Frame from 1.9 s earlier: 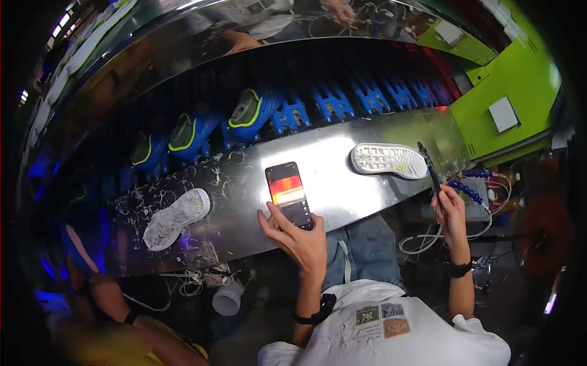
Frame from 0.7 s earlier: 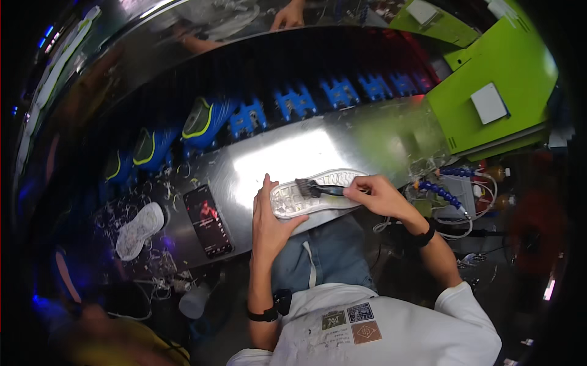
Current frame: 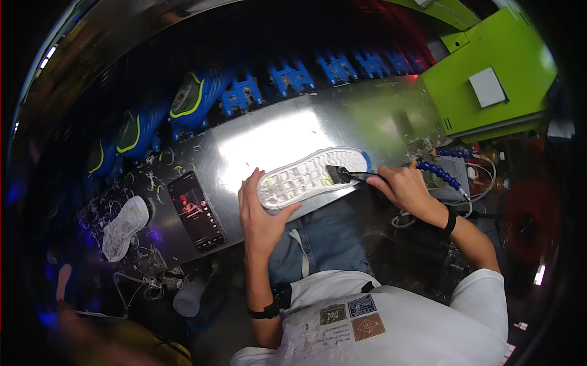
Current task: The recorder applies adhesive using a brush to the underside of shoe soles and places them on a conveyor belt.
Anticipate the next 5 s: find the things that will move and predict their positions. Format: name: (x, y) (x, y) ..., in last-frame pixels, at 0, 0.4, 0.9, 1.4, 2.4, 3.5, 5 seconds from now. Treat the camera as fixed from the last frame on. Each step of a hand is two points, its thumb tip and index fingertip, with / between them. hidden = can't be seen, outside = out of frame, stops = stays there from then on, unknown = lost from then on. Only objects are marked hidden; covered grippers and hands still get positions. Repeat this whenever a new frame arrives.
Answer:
black adhesive brush: (358, 176) (389, 171) (309, 189) (382, 169) (348, 174) (299, 182) (383, 170)
left hand: (296, 206)/(259, 170) (292, 212)/(252, 173) (290, 207)/(246, 169) (292, 206)/(255, 174) (285, 206)/(247, 174) (286, 210)/(241, 169) (290, 212)/(242, 170)
right hand: (371, 180)/(387, 181) (403, 176)/(416, 176) (329, 187)/(345, 185) (393, 171)/(409, 174) (360, 182)/(381, 182) (340, 190)/(309, 180) (396, 169)/(408, 173)

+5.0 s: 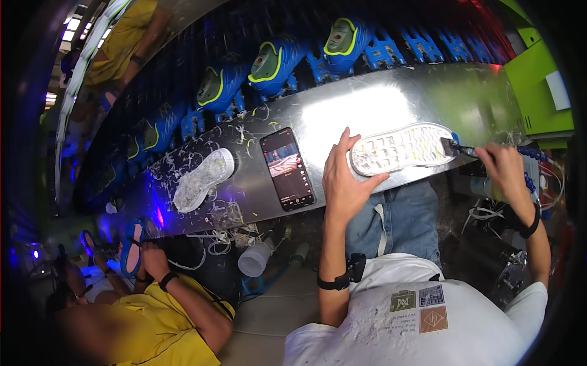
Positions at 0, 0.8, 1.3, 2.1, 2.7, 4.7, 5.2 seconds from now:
black adhesive brush: (468, 151) (454, 165) (449, 166) (446, 149) (437, 136) (444, 126) hidden
left hand: (384, 177)/(345, 129) (414, 169)/(412, 150) (431, 161)/(435, 145) (389, 158)/(387, 139) (395, 180)/(382, 164) (405, 233)/(397, 212) (496, 197)/(486, 187)
right hand: (479, 151)/(488, 157) (474, 167)/(480, 163) (470, 167)/(474, 163) (461, 160)/(467, 152) (443, 156)/(446, 147) (463, 153)/(457, 143) (500, 178)/(495, 168)

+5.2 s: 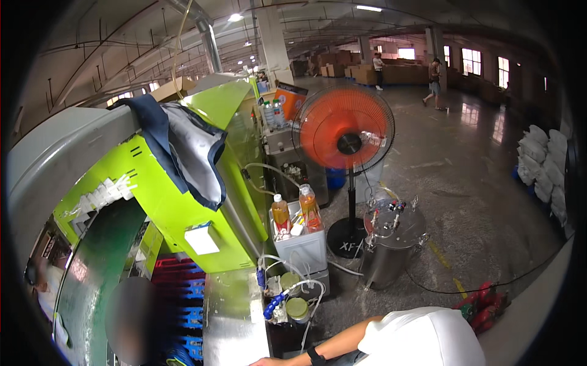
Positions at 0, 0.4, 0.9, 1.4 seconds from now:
left hand: outside outside outside (350, 268)/(346, 268)
right hand: outside outside outside (321, 357)/(318, 356)

